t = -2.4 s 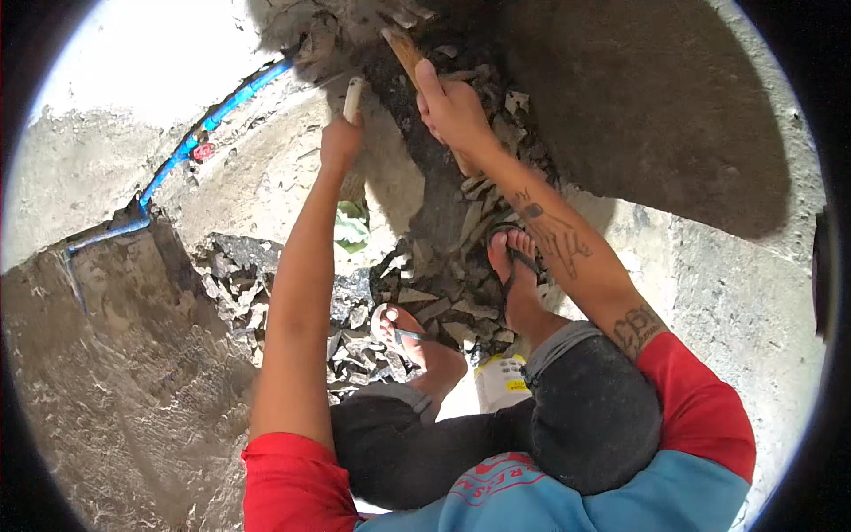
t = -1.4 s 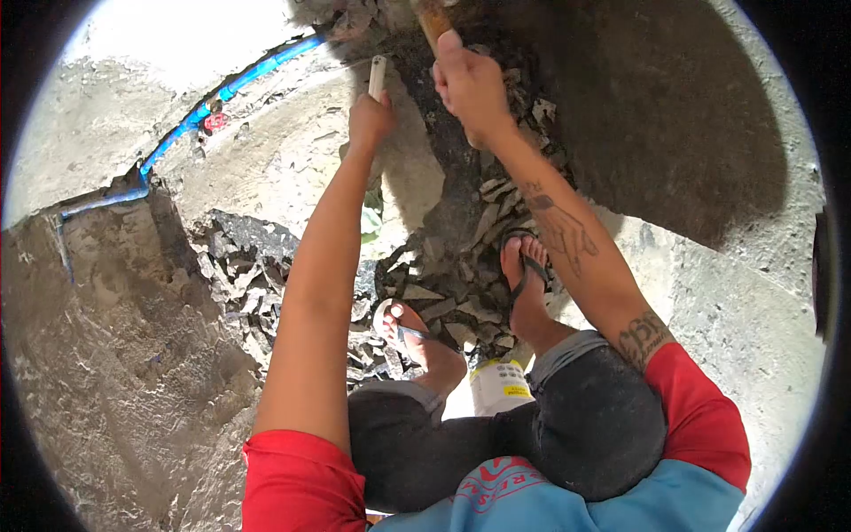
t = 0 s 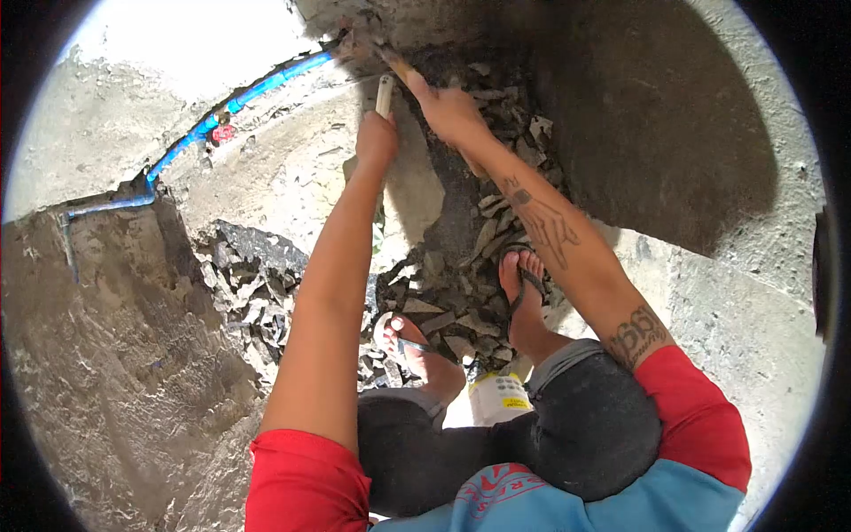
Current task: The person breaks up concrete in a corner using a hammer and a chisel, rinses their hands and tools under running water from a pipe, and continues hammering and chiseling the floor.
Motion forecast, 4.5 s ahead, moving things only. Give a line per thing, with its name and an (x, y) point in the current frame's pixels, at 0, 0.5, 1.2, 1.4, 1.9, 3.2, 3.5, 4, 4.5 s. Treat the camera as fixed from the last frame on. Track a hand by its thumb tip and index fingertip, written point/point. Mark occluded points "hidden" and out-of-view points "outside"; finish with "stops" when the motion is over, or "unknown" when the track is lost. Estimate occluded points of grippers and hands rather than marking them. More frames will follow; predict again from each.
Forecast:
claw hammer with wooden handle: (403, 70) (403, 66) (420, 37) (420, 101) (420, 107) (464, 59) (464, 45) (634, 118) (373, 128)
chisel with white handle: (384, 98) (383, 100) (383, 99) (383, 103) (384, 107) (385, 80) (398, 75) (143, 101) (44, 387)
left hand: (392, 113)/(376, 123) (394, 114)/(378, 122) (393, 115)/(378, 124) (392, 113)/(376, 121) (393, 113)/(379, 123) (397, 88)/(385, 107) (400, 86)/(410, 98) (143, 75)/(191, 125) (45, 366)/(64, 368)
right hand: (408, 81)/(436, 113) (400, 92)/(428, 110) (390, 45)/(403, 50) (423, 127)/(440, 132) (423, 124)/(441, 126) (446, 89)/(460, 101) (451, 83)/(465, 99) (613, 194)/(622, 179) (393, 167)/(441, 151)

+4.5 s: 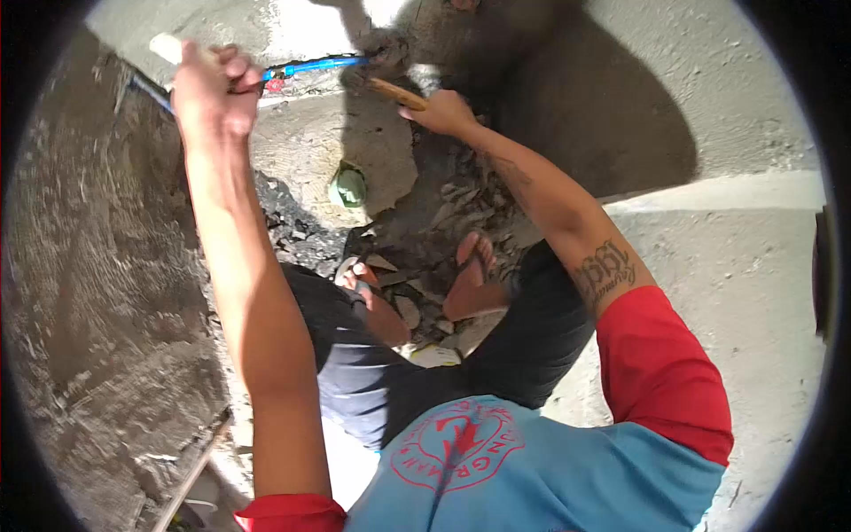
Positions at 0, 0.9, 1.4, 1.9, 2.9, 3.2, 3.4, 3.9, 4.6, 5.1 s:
claw hammer with wooden handle: (396, 93) (370, 93) (400, 97) (475, 111) (462, 75) (435, 91) (437, 123) (434, 116) (447, 137) (480, 96)
chisel with white handle: (175, 52) (256, 10) (262, 8) (243, 15) (275, 4) outside (280, 5) (258, 18) (271, 13) (278, 11)
left hand: (193, 45)/(216, 51) (254, 4)/(277, 15) (261, 3)/(283, 13) (242, 10)/(267, 20) (270, 0)/(302, 11) outside/(316, 8) (277, 0)/(301, 10) (254, 7)/(278, 20) (266, 2)/(290, 16) outside/(297, 12)
right hand: (402, 115)/(429, 120) (383, 109)/(405, 110) (404, 108)/(416, 124) (478, 107)/(483, 107) (464, 85)/(465, 94) (435, 101)/(437, 112) (438, 131)/(446, 134) (454, 124)/(464, 132) (468, 128)/(477, 133) (482, 92)/(497, 103)

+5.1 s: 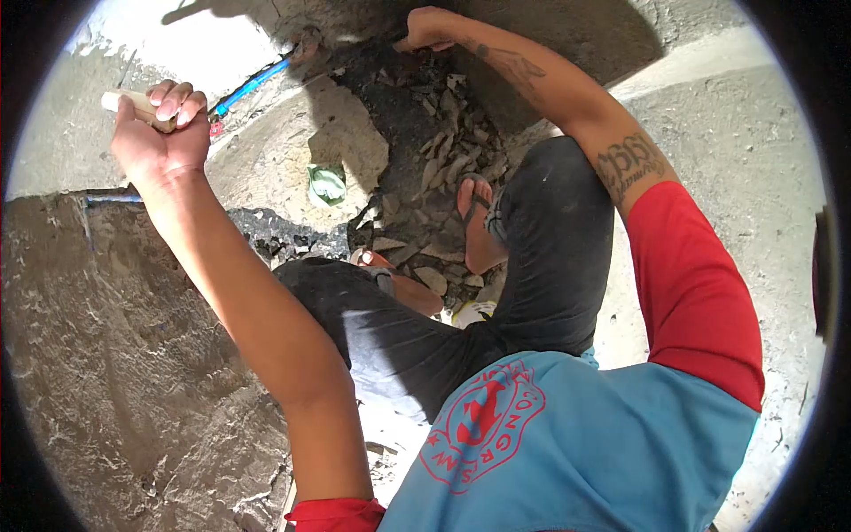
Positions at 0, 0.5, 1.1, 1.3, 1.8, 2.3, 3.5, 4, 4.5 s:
claw hammer with wooden handle: (403, 45) (385, 99) (353, 85) (322, 89) (400, 91) (444, 111) (402, 157) (400, 184) (392, 191)
chisel with white handle: (137, 108) (146, 96) (140, 104) (139, 106) (138, 111) (149, 119) (174, 80) (167, 95) (175, 76)
right hand: (403, 40)/(425, 43) (397, 92)/(405, 94) (370, 84)/(381, 85) (344, 88)/(348, 94) (412, 84)/(423, 76) (449, 108)/(465, 101) (423, 153)/(429, 143) (430, 178)/(427, 175) (413, 184)/(410, 169)

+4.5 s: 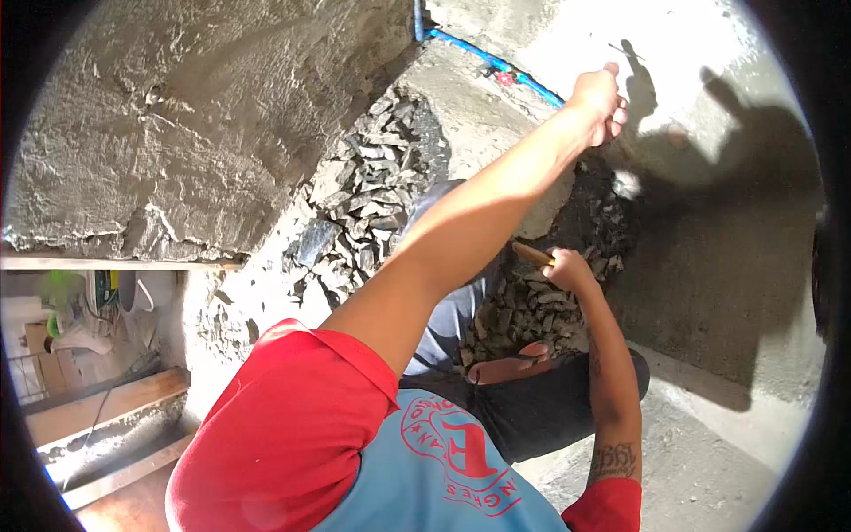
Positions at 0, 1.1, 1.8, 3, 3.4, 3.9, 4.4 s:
chisel with white handle: (614, 73) (593, 48) (582, 51) (646, 107) (654, 125) (656, 115) (655, 117)
left hand: (610, 65)/(619, 92) (595, 52)/(609, 82) (581, 66)/(602, 92) (642, 128)/(620, 119) (645, 141)/(617, 124) (648, 131)/(612, 116) (648, 133)/(611, 119)

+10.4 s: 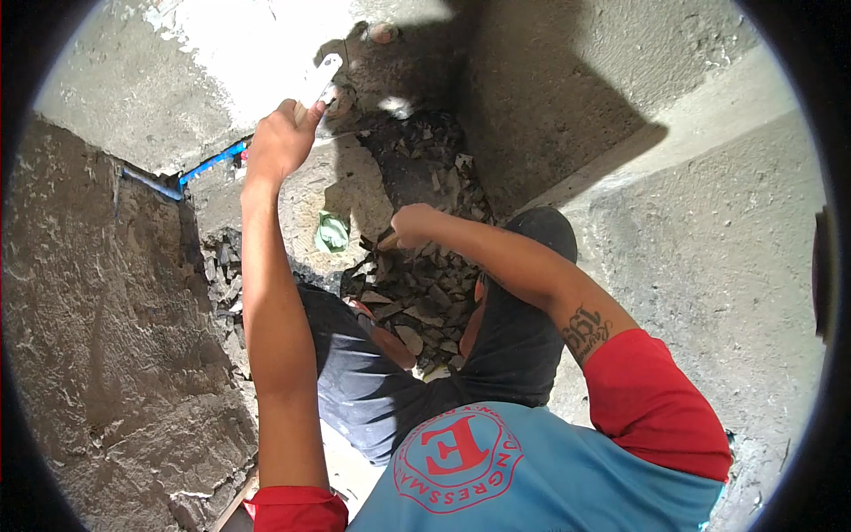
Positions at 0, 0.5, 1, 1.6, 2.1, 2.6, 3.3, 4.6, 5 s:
claw hammer with wooden handle: (387, 242) (387, 242) (386, 242) (405, 257) (444, 269) (497, 211) (526, 229) (410, 139) (407, 214)
chisel with white handle: (320, 81) (321, 82) (317, 88) (312, 96) (319, 98) (311, 73) (321, 71) (374, 202) (376, 204)
right hand: (407, 242)/(409, 236) (404, 244)/(411, 236) (407, 244)/(410, 237) (428, 274)/(414, 264) (439, 297)/(432, 286) (483, 255)/(484, 248) (504, 269)/(500, 265) (396, 151)/(405, 167) (404, 229)/(415, 242)

